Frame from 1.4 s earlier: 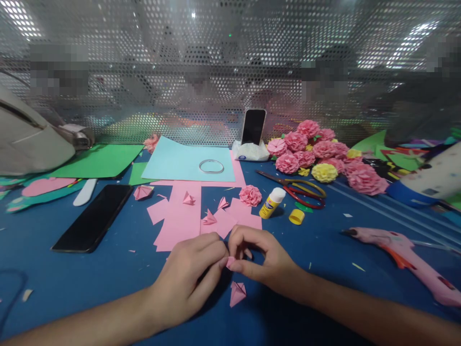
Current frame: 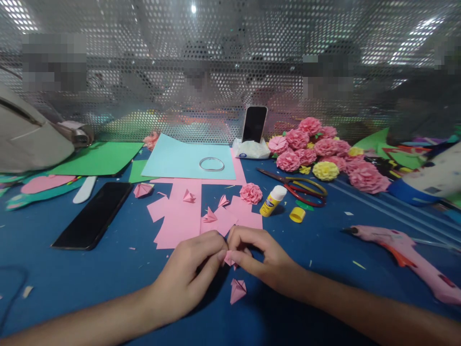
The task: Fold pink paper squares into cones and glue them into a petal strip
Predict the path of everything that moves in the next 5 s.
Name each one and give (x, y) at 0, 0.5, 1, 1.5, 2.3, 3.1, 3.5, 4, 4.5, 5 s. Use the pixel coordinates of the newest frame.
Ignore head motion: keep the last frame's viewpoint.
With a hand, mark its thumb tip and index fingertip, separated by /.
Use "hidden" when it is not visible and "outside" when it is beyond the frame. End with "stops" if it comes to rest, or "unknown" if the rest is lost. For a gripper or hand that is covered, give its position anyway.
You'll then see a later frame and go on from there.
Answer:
folded pink paper cone: (229, 258) (230, 262) (229, 258) (230, 282) (243, 249) (240, 244) (243, 238) (236, 249) (231, 253) (230, 254)
folded pink paper cone: (238, 290) (238, 290) (238, 290) (238, 290) (235, 295) (233, 283) (219, 244) (219, 245) (221, 246) (221, 252)
left hand: (224, 249)/(221, 271) (228, 256)/(227, 275) (224, 247)/(225, 268) (229, 265)/(233, 288) (226, 296)/(242, 295) (230, 286)/(241, 283) (215, 242)/(226, 239) (217, 242)/(227, 238) (221, 245)/(229, 242) (221, 245)/(232, 246)
right hand: (226, 254)/(235, 262) (234, 261)/(242, 268) (237, 248)/(229, 250) (233, 276)/(226, 281) (240, 248)/(236, 253) (239, 244)/(237, 247) (243, 235)/(241, 244) (236, 252)/(232, 257) (230, 257)/(229, 265) (225, 257)/(233, 272)

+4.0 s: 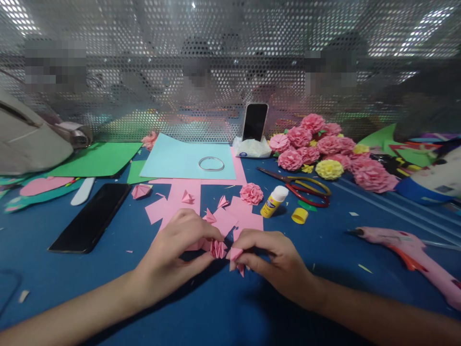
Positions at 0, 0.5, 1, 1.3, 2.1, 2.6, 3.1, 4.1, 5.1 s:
folded pink paper cone: (235, 254) (230, 258) (229, 258) (229, 260) (236, 235) stops
folded pink paper cone: (218, 249) (219, 251) (219, 257) (221, 260) (230, 251) (230, 256) (224, 257) (225, 261) (225, 265)
left hand: (215, 246)/(225, 242) (219, 249)/(227, 247) (219, 250)/(230, 251) (220, 252)/(232, 251) (221, 250)/(237, 245) (231, 254)/(229, 278) (223, 250)/(216, 273) (223, 251)/(224, 270) (223, 259)/(221, 278)
right hand: (235, 256)/(231, 262) (228, 262)/(227, 270) (224, 261)/(232, 277) (222, 267)/(236, 277) (228, 255)/(236, 288) (229, 264)/(224, 253) (230, 260)/(227, 260) (229, 265)/(229, 271) (226, 267)/(232, 266)

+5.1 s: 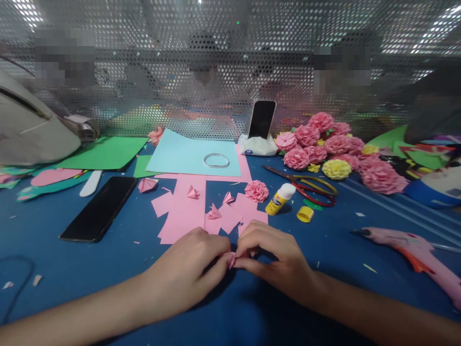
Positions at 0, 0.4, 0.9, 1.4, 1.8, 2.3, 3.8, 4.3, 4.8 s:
folded pink paper cone: (231, 259) (233, 258) (234, 255) (233, 248) (234, 250) (233, 253) (237, 248) (234, 250) (234, 251)
left hand: (229, 253)/(227, 271) (228, 255)/(228, 273) (232, 261)/(224, 272) (229, 252)/(230, 262) (222, 251)/(233, 261) (226, 251)/(239, 251) (232, 260)/(244, 265) (228, 252)/(243, 275) (225, 261)/(241, 276)
right hand: (233, 261)/(239, 260) (232, 262)/(239, 260) (232, 258)/(239, 255) (236, 250)/(245, 248) (238, 248)/(244, 252) (235, 256)/(242, 256) (239, 246)/(243, 252) stops

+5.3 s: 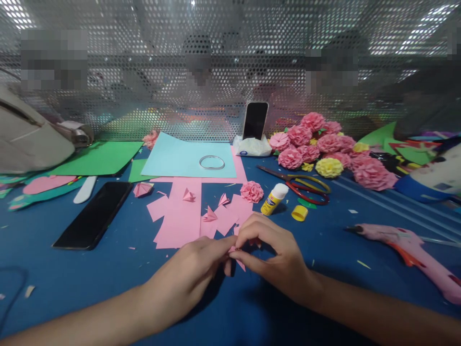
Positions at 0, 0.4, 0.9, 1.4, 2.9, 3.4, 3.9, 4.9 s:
folded pink paper cone: (232, 250) (234, 257) (234, 275) (233, 258) (226, 293) stops
left hand: (221, 257)/(243, 265) (222, 258)/(222, 269) (228, 274)/(219, 295) (231, 261)/(220, 286) (215, 303)/(232, 303) (219, 307)/(229, 307) (211, 308)/(230, 306) (210, 305)/(229, 305)
right hand: (231, 249)/(238, 250) (224, 260)/(235, 258) (229, 274)/(246, 281) (227, 256)/(234, 264) (228, 288)/(229, 286) (228, 284)/(239, 294) (234, 290)/(237, 299) (224, 291)/(231, 297)

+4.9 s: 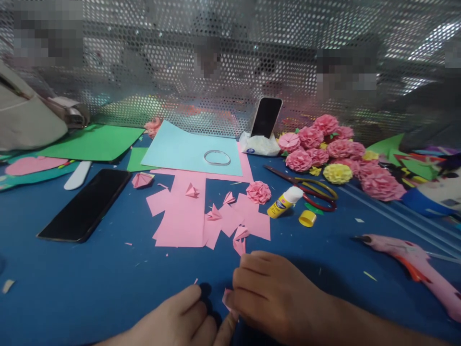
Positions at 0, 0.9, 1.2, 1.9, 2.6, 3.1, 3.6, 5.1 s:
folded pink paper cone: (228, 300) (231, 303) (246, 303) (246, 302) (244, 300) (245, 300) (243, 303) (242, 308)
yellow glue stick: (285, 202) (285, 202) (285, 202) (291, 284) (269, 298) (267, 298) (261, 286) (261, 292)
left hand: (215, 314)/(233, 314) (226, 325)/(240, 310) (230, 345)/(246, 320) (232, 335)/(246, 321) (231, 332)/(246, 318) (233, 337)/(244, 319) stops
right hand: (229, 300)/(235, 305) (327, 185)/(324, 179) (293, 212)/(277, 186) (279, 293)/(275, 288) (249, 309)/(268, 298) (248, 311)/(264, 295) (244, 301)/(264, 292) (245, 309)/(267, 295)

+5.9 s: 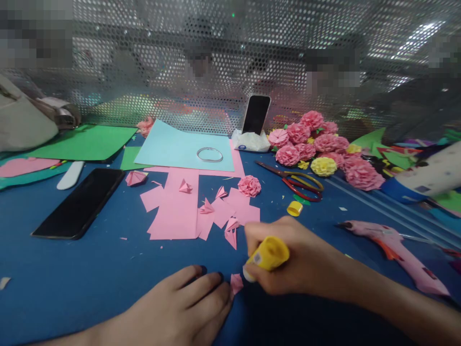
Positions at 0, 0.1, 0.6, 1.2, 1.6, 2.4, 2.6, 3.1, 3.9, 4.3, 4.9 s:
folded pink paper cone: (232, 224) (232, 224) (232, 224) (232, 224) (232, 224) (229, 249) (231, 248) (231, 243) (226, 231) (228, 234) (230, 229)
folded pink paper cone: (230, 237) (230, 237) (230, 237) (230, 237) (230, 237) (231, 263) (231, 259) (230, 252) (223, 235) (225, 239) (227, 237)
yellow glue stick: (265, 259) (274, 232) (268, 191) stops
left hand: (221, 316)/(237, 298) (222, 318)/(239, 297) (225, 319)/(243, 303) (218, 301)/(238, 301) (225, 254)/(232, 249) (222, 263)/(218, 269) (224, 257)/(222, 263) (242, 256)/(235, 265) (235, 234)/(221, 251) (235, 238)/(223, 255) (229, 234)/(223, 248)
right hand: (248, 272)/(266, 263) (252, 241)/(258, 235) (267, 187)/(266, 171) (257, 192)/(257, 180) (272, 212)/(271, 200) (228, 245)/(227, 247) (226, 246)/(231, 244) (229, 239)/(231, 238) (232, 235)/(232, 228) (232, 236)/(235, 234) (236, 232)/(243, 235)

